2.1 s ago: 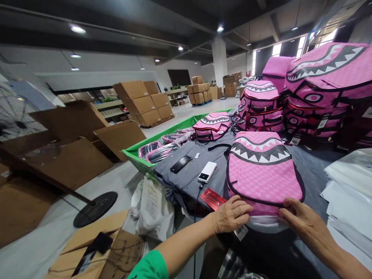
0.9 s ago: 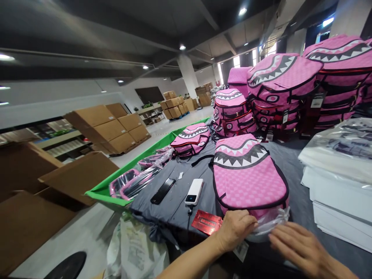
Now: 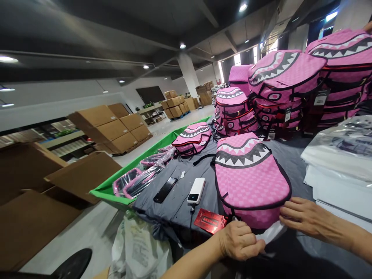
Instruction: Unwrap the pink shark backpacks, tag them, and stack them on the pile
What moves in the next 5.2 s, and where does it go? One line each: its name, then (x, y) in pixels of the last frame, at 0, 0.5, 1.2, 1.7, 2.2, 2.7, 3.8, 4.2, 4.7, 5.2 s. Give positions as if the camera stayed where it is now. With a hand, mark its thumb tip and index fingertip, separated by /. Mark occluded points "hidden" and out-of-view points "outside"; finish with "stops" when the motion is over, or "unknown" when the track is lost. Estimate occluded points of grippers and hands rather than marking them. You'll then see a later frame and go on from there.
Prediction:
pink shark backpack: (251, 178) (251, 180) (251, 179) (250, 174) (244, 171) (242, 172) (249, 174) stops
white handle wrapping paper: (270, 233) (268, 237) (264, 232) (282, 217) (284, 213) (283, 213) (284, 213) (284, 212) stops
piece of clear tape: hidden hidden hidden hidden hidden outside (278, 232) (276, 229) hidden hidden
left hand: (262, 247)/(260, 244) (254, 249)/(258, 248) (246, 252)/(248, 252) (277, 224)/(271, 234) (271, 228)/(269, 232) (267, 224)/(268, 224) (275, 237)/(267, 228) (273, 224)/(269, 231) (272, 227)/(265, 218) (272, 231)/(278, 218)
right hand: (283, 217)/(280, 223) (296, 228)/(290, 232) (291, 210)/(288, 215) (292, 198)/(289, 201) outside outside (280, 228)/(276, 235) (273, 225)/(272, 227) (284, 229)/(285, 240) (300, 232)/(291, 226)

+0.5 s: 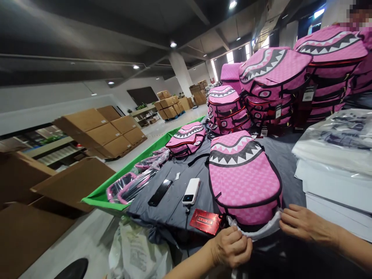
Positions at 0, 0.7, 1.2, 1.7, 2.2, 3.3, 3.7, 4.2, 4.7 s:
pink shark backpack: (243, 178) (244, 177) (243, 172) (237, 169) (236, 170) (242, 172) stops
white handle wrapping paper: (260, 232) (257, 227) (274, 211) (276, 207) stops
piece of clear tape: hidden hidden hidden hidden outside (270, 226) (269, 224) hidden hidden
left hand: (247, 245)/(251, 243) (240, 248)/(242, 249) (269, 219)/(264, 229) (264, 223)/(263, 227) (261, 219)/(261, 219) (268, 231)/(260, 224) (265, 220)/(262, 227) (265, 222)/(259, 213) (264, 226)/(270, 213)
right hand: (286, 221)/(281, 226) (281, 205)/(279, 209) (283, 193)/(281, 196) outside outside (271, 222)/(269, 229) (265, 221)/(265, 222) (275, 223)/(277, 234) (290, 226)/(283, 220)

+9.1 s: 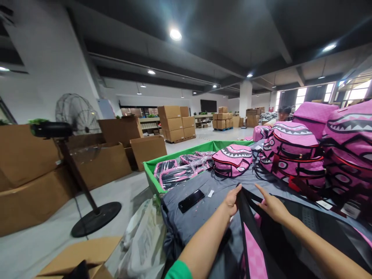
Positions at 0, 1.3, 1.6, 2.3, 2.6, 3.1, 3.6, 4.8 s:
pink shark backpack: (299, 240) (324, 270) outside (321, 273) outside outside (309, 258) outside
left hand: (244, 182)/(245, 191) (281, 185)/(277, 192) (288, 206)/(286, 207) outside outside outside unknown

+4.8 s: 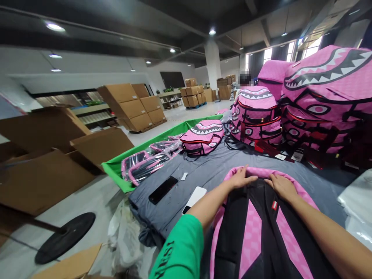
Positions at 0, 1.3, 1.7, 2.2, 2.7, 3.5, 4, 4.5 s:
pink shark backpack: (267, 229) (264, 229) (264, 234) (264, 224) (276, 232) (263, 212) (262, 210) (262, 213)
left hand: (259, 183)/(249, 173) (251, 187)/(255, 181) outside/(262, 275) (265, 234)/(267, 212) outside/(276, 237) (270, 220)/(269, 199) stops
right hand: (265, 179)/(268, 179) (254, 241)/(248, 220) (261, 219)/(252, 204) outside (264, 247)/(253, 235) (341, 194)/(337, 195) outside unknown

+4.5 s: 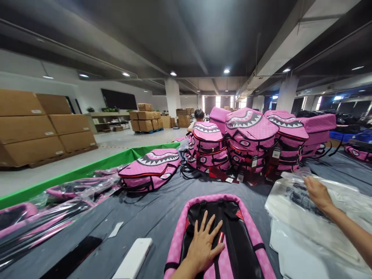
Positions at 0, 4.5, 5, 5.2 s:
pink shark backpack: (216, 240) (236, 275) (229, 253) (226, 245)
clear plastic bag: hidden outside (230, 274) (227, 270)
left hand: (224, 243)/(223, 221) outside unknown

